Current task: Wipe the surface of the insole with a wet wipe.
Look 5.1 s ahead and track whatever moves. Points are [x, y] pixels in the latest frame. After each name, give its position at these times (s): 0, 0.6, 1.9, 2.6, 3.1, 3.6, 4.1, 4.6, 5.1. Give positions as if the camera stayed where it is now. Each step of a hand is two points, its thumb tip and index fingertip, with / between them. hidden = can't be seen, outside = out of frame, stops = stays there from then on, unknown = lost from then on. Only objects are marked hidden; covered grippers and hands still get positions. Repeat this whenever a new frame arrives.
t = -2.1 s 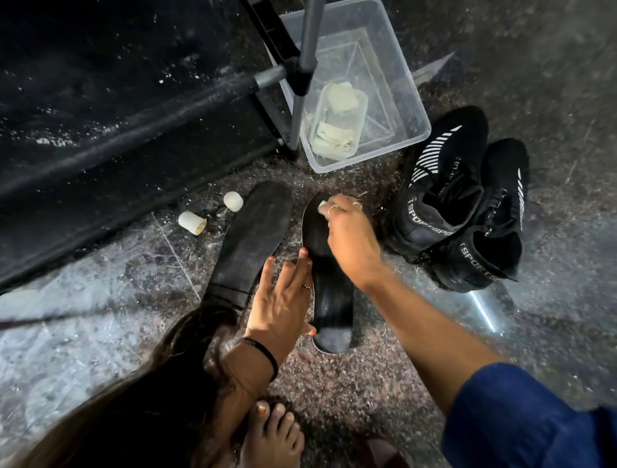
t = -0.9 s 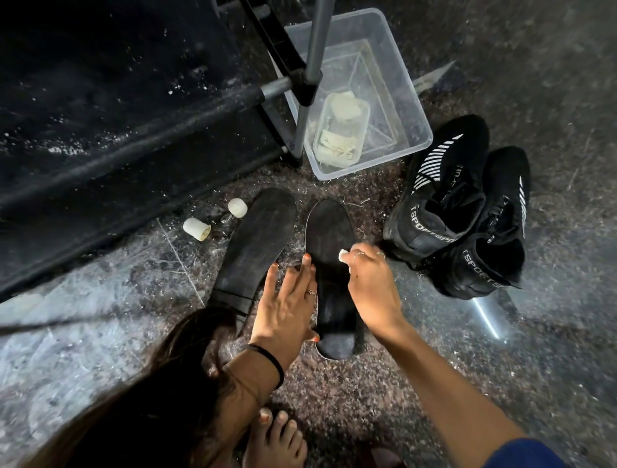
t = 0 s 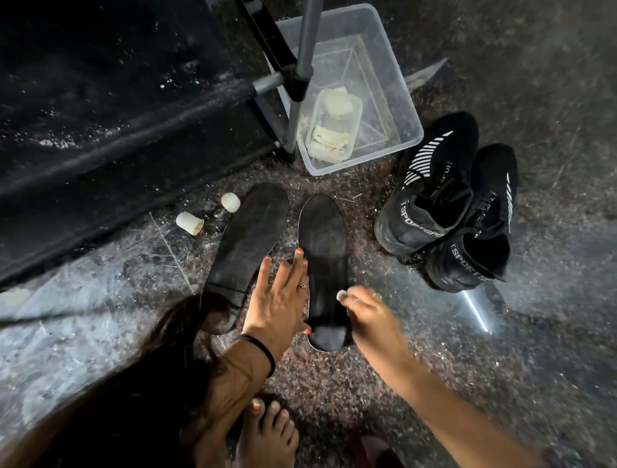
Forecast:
white wet wipe: [341, 295] [323, 288] [318, 331] [333, 292] [335, 275] [327, 264] [328, 240] [339, 104] [318, 132]
left hand: [313, 316]/[305, 254] [310, 312]/[305, 252] [301, 306]/[306, 255] [307, 302]/[305, 251] [330, 252]/[333, 257] [312, 246]/[313, 248] [305, 237]/[312, 234] [306, 250]/[309, 240] [306, 258]/[309, 245]
right hand: [341, 309]/[335, 314] [335, 289]/[320, 283] [332, 353]/[314, 344] [329, 282]/[325, 268] [335, 265]/[334, 255] [326, 255]/[325, 255] [330, 228]/[326, 224] [373, 110]/[344, 99] [333, 150]/[329, 142]

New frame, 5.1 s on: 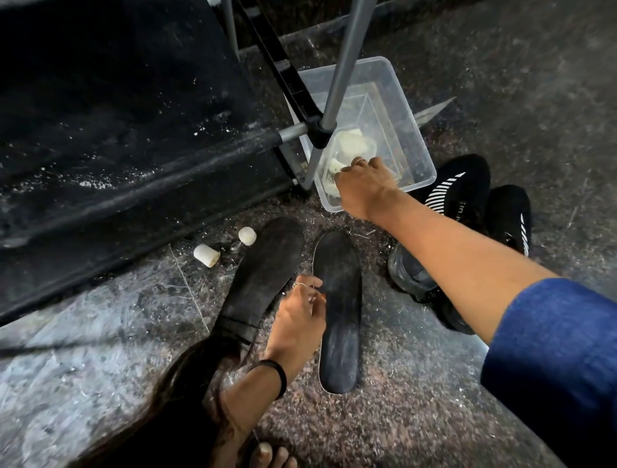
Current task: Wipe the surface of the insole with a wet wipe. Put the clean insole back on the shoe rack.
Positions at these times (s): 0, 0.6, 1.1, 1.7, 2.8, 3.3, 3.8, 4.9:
white wet wipe: [335, 171] [334, 176] [346, 179] stops
black insole: [340, 309] [340, 309] [340, 309] [344, 312] [344, 312] [344, 313] [346, 343] hidden
black insole with ridged heel: [258, 283] [258, 283] [258, 283] [258, 283] [261, 276] [259, 277] [265, 303] hidden
left hand: [320, 295]/[324, 281] [319, 300]/[323, 286] [308, 300]/[316, 285] [318, 302]/[318, 286] [272, 294]/[245, 273] [265, 287]/[222, 273] [252, 306]/[239, 291] unknown
right hand: [349, 189]/[344, 181] [337, 191]/[340, 174] [377, 277]/[371, 258] [360, 315]/[367, 303] [355, 312]/[367, 304] [357, 312]/[365, 308] [365, 331]/[366, 326] unknown

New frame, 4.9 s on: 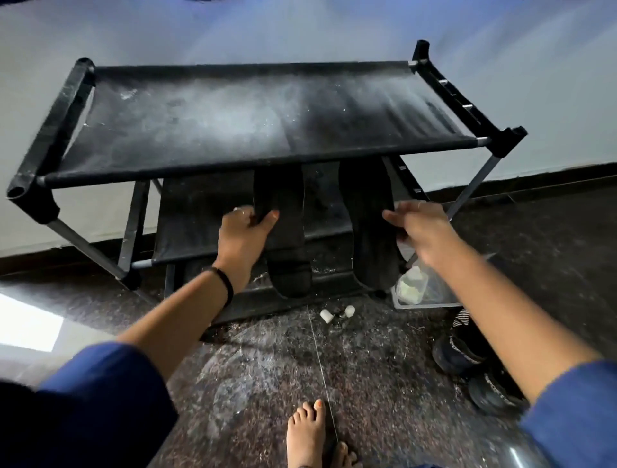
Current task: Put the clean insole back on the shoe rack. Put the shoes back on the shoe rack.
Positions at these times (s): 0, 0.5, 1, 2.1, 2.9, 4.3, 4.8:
black insole: [369, 222] [341, 187] [335, 189] [344, 202] stops
black insole with ridged heel: [283, 227] [286, 198] [285, 193] [291, 208] stops
black sport shoe: [461, 344] [461, 344] [461, 344] [461, 344] [461, 344] [481, 333] [540, 310]
black sport shoe: [496, 388] [496, 388] [496, 388] [496, 388] [496, 388] [521, 369] [587, 351]
left hand: [277, 211]/[274, 222] [281, 187]/[273, 194] [278, 182]/[268, 186] [376, 254]/[364, 232] [449, 354]/[444, 331] [471, 345]/[470, 342] [536, 331]/[526, 326]
right hand: [381, 215]/[392, 210] [352, 180]/[355, 178] [343, 180]/[351, 178] [434, 271]/[431, 262] [507, 395]/[497, 389] [527, 389]/[538, 400] [610, 378]/outside

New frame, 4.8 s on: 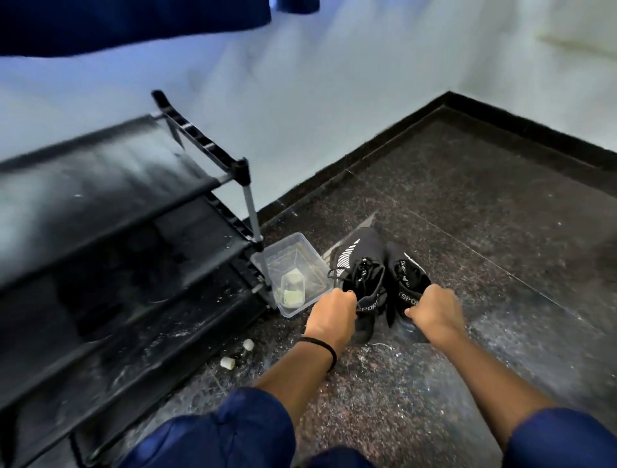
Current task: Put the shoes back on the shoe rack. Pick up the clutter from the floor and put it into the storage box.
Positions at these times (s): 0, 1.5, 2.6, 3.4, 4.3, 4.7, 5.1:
black sport shoe: [360, 278] outside outside outside outside stops
black sport shoe: [408, 288] [38, 176] outside [5, 183] [30, 197] stops
left hand: [348, 305]/[344, 303] outside outside outside outside [162, 357]/[161, 340] [198, 390]/[197, 391]
right hand: [412, 309]/[423, 309] outside/[26, 176] outside outside/[4, 190] [63, 251]/[36, 149] [250, 300]/[250, 272] [284, 334]/[287, 326]

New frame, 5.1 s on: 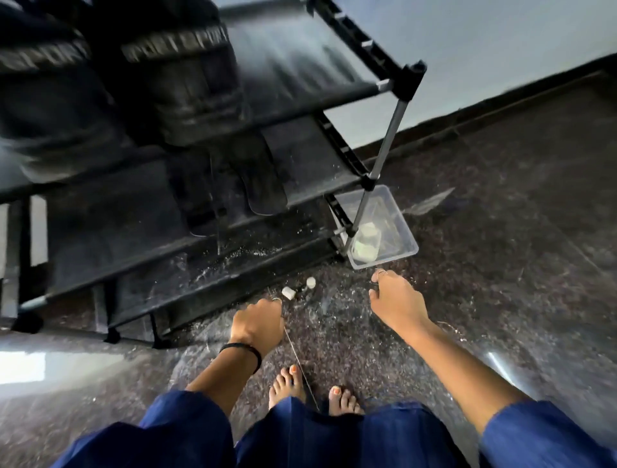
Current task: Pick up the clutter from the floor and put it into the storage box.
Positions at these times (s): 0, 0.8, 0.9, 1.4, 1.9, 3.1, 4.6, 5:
clear plastic storage box: [375, 227] [375, 227] [366, 232] [373, 254] [378, 281] [384, 286] stops
small white-capped bottle: [288, 292] [288, 292] [288, 292] [288, 292] [288, 292] [288, 292] [350, 284] [388, 304]
small white-capped bottle: [310, 283] [310, 283] [310, 283] [310, 283] [310, 283] [310, 283] [397, 294] [403, 317]
left hand: [278, 312]/[274, 312] [300, 318]/[298, 302] [303, 318]/[298, 301] [302, 324]/[295, 309] [301, 333]/[297, 316] [325, 311]/[322, 304] [356, 286]/[354, 275] [391, 306]/[393, 297]
right hand: [372, 285]/[375, 279] [378, 280]/[381, 257] [379, 276]/[380, 255] [390, 307]/[379, 293] [367, 333]/[371, 328] [369, 285]/[376, 273] [394, 299]/[397, 289] [404, 321]/[410, 313]

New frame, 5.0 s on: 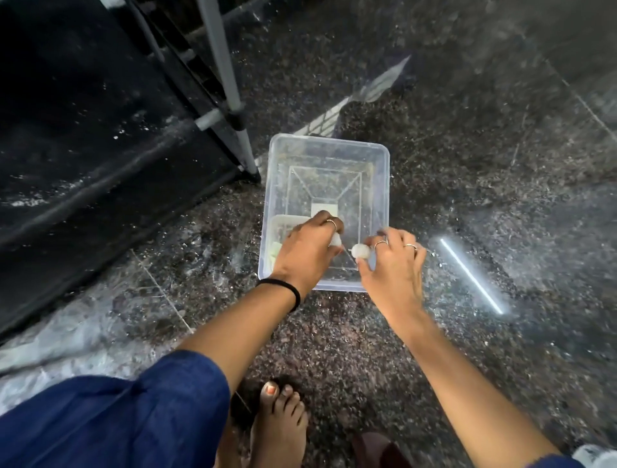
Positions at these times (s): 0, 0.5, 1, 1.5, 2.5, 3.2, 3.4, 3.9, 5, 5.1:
clear plastic storage box: [325, 210] [325, 210] [325, 210] [325, 210] [325, 210] [325, 210] [325, 210] [325, 210] [331, 103] [322, 100]
small white-capped bottle: [335, 240] [330, 246] [326, 251] stops
small shiny metal object: hidden hidden hidden hidden [299, 235] [339, 232] [340, 231] [343, 114] stops
left hand: [340, 243]/[341, 227] [326, 251]/[335, 243] [316, 261]/[311, 245] [174, 300]/[169, 290] [199, 301]/[193, 286] [234, 285]/[232, 272] [239, 288]/[238, 276] [267, 265]/[256, 245] [325, 180]/[284, 152] [319, 173]/[278, 150]
right hand: [362, 260]/[369, 245] [357, 265]/[365, 260] [359, 262]/[363, 244] [255, 271]/[246, 245] [301, 238]/[291, 228] [352, 234]/[335, 227] [355, 230]/[337, 224] [381, 239]/[393, 214] [399, 132]/[395, 125] [390, 126]/[382, 120]

